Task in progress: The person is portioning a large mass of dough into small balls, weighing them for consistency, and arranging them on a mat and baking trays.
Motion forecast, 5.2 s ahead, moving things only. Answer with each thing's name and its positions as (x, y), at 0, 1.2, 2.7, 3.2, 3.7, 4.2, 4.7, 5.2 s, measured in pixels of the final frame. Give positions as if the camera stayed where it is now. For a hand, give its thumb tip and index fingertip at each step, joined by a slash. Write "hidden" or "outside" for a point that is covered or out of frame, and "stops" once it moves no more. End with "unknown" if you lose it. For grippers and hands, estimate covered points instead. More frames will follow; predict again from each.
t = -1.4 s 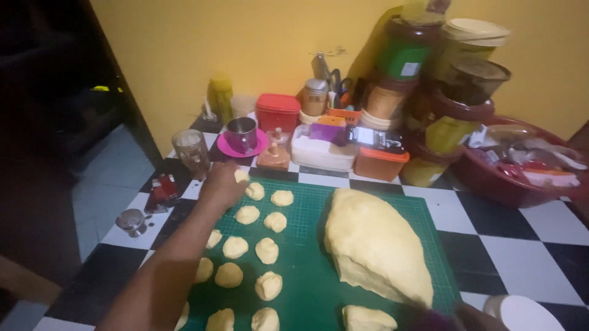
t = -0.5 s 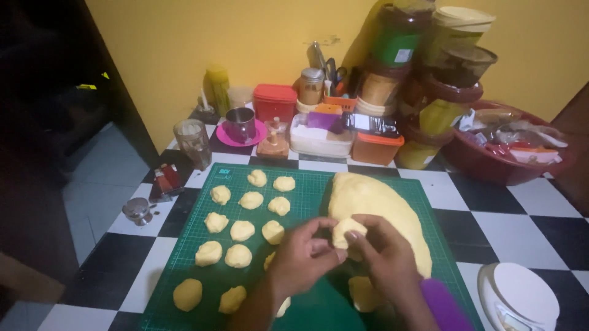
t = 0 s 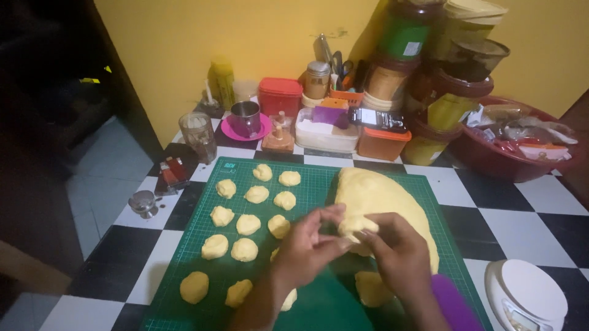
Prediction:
small dough ball: (357, 228) (351, 238) (362, 237) (354, 234) (351, 232) (357, 237) (346, 233) (344, 245)
left hand: (345, 237)/(344, 224) (347, 231)/(359, 228) (355, 245)/(367, 239) (352, 232)/(365, 231) (351, 232)/(361, 224) (355, 235)/(369, 239) (338, 224)/(362, 225) (340, 222)/(349, 217)
right hand: (359, 233)/(361, 219) (358, 245)/(351, 230) (371, 226)/(365, 209) (370, 232)/(357, 207) (356, 234)/(387, 195) (378, 235)/(377, 191) (337, 257)/(374, 199) (332, 258)/(362, 198)

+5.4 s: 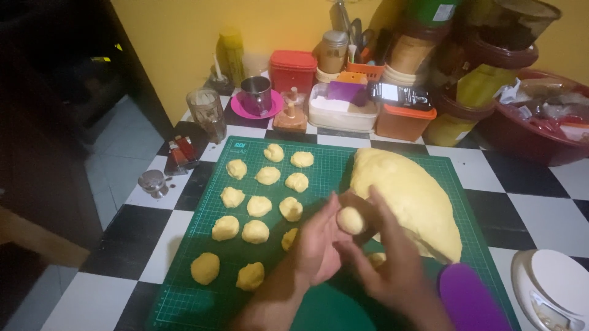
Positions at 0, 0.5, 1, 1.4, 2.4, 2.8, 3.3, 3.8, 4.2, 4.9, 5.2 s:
small dough ball: (350, 220) (418, 232) (515, 295) (409, 260) (409, 261) (411, 262) (412, 266) (456, 269) outside (573, 275) (573, 275)
purple plastic dough scraper: (470, 297) (470, 297) (470, 297) (470, 297) (470, 297) (470, 297) (470, 297) (470, 297) (470, 297) (453, 297) (431, 326)
left hand: (332, 191)/(374, 190) (381, 244)/(376, 209) (415, 274)/(416, 256) (426, 263)/(419, 249) (417, 264)/(415, 247) (419, 252)/(425, 242) (427, 261)/(407, 246) (400, 258)/(401, 238) (392, 272)/(388, 242) (371, 260)/(380, 251) (369, 263)/(377, 249)
right hand: (342, 244)/(370, 187) (424, 245)/(455, 190) (523, 304)/(530, 267) outside/(554, 304) (479, 308)/(504, 273) (411, 281)/(435, 237) (427, 284)/(451, 236) (469, 284)/(497, 239) outside (439, 321)/(462, 283) outside/(439, 322)

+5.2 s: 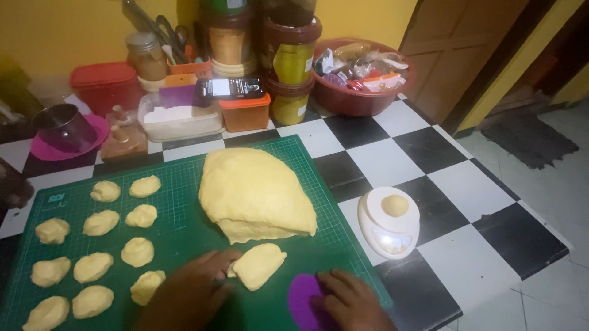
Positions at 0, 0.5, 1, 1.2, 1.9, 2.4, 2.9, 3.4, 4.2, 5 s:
purple plastic dough scraper: (311, 303) (281, 319) (209, 264) (213, 260) (312, 274) (314, 278) (314, 278) (314, 278) (289, 311) (219, 259)
flat cut piece of dough: (258, 266) (255, 268) (256, 267) (257, 266) (259, 265) (259, 265) (259, 265) (259, 265) (256, 265) (266, 256)
tiny dough scrap: hidden hidden hidden hidden hidden (238, 265) (299, 256) (393, 197) (400, 198) (400, 198)
left hand: (230, 279)/(242, 257) (227, 276)/(233, 265) (214, 276)/(215, 277) (208, 285)/(211, 288) (213, 271)/(221, 270) (229, 275)/(237, 249) (256, 288)/(260, 258) (217, 274)/(244, 241) (230, 276)/(238, 260) (218, 278)/(215, 283)
right hand: (314, 322)/(313, 297) (291, 326)/(285, 289) (211, 260)/(224, 256) (221, 258)/(223, 254) (309, 263)/(315, 239) (272, 280)/(267, 258) (307, 261)/(305, 261) (398, 209)/(399, 198) (297, 330)/(292, 299) (219, 279)/(227, 227)

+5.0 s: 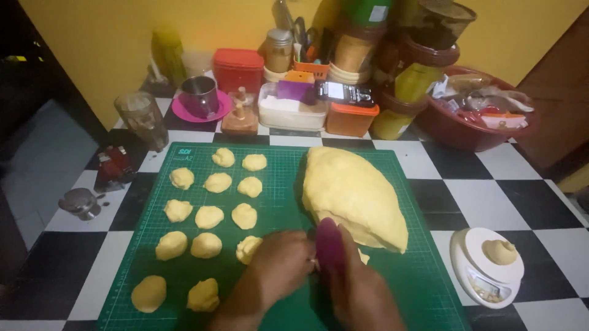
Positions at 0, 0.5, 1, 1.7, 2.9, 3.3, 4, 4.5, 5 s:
small dough ball: (499, 252) (499, 252) (499, 252) (499, 252) (499, 252) (502, 252) (360, 246) (326, 229) (341, 228)
purple plastic dough scraper: (329, 246) (329, 254) (404, 280) (418, 285) stops
flat cut piece of dough: (357, 258) (351, 262) (345, 265) stops
tiny dough scrap: hidden (309, 267) (333, 260) (366, 289) (512, 244) hidden hidden hidden hidden
left hand: (314, 263)/(308, 266) (310, 270)/(303, 273) (349, 274)/(345, 264) (377, 314)/(379, 282) (370, 288)/(357, 273) (367, 284)/(357, 271) (360, 265)/(360, 227) (331, 227)/(331, 218) (327, 227)/(337, 218)
right hand: (325, 264)/(336, 220) (341, 253)/(331, 220) (407, 286)/(417, 257) (385, 283)/(385, 292) outside (524, 256)/(537, 241) (378, 249)/(377, 245) (358, 240)/(350, 212) (339, 239)/(350, 213)

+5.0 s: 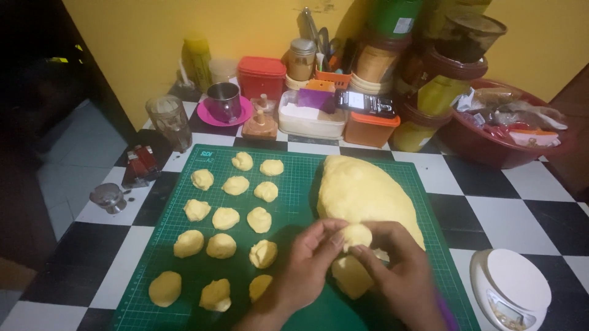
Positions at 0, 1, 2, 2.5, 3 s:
small dough ball: (355, 237) (359, 254) (368, 259) (370, 270) (366, 257)
left hand: (341, 235)/(352, 227) (337, 242)/(354, 261) (353, 271)/(368, 257) (364, 248)/(375, 271) (354, 237)/(372, 231)
right hand: (353, 248)/(366, 223) (346, 273)/(358, 270) (382, 246)/(365, 235) (372, 256)/(403, 209) (370, 242)/(364, 224)

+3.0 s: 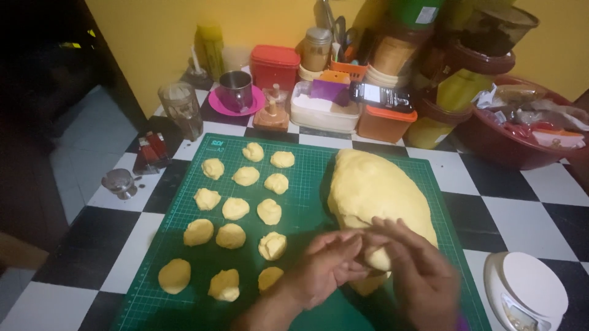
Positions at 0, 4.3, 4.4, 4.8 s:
small dough ball: (378, 258) outside outside hidden
left hand: (369, 238)/(386, 232) outside outside (263, 156)/(252, 145)

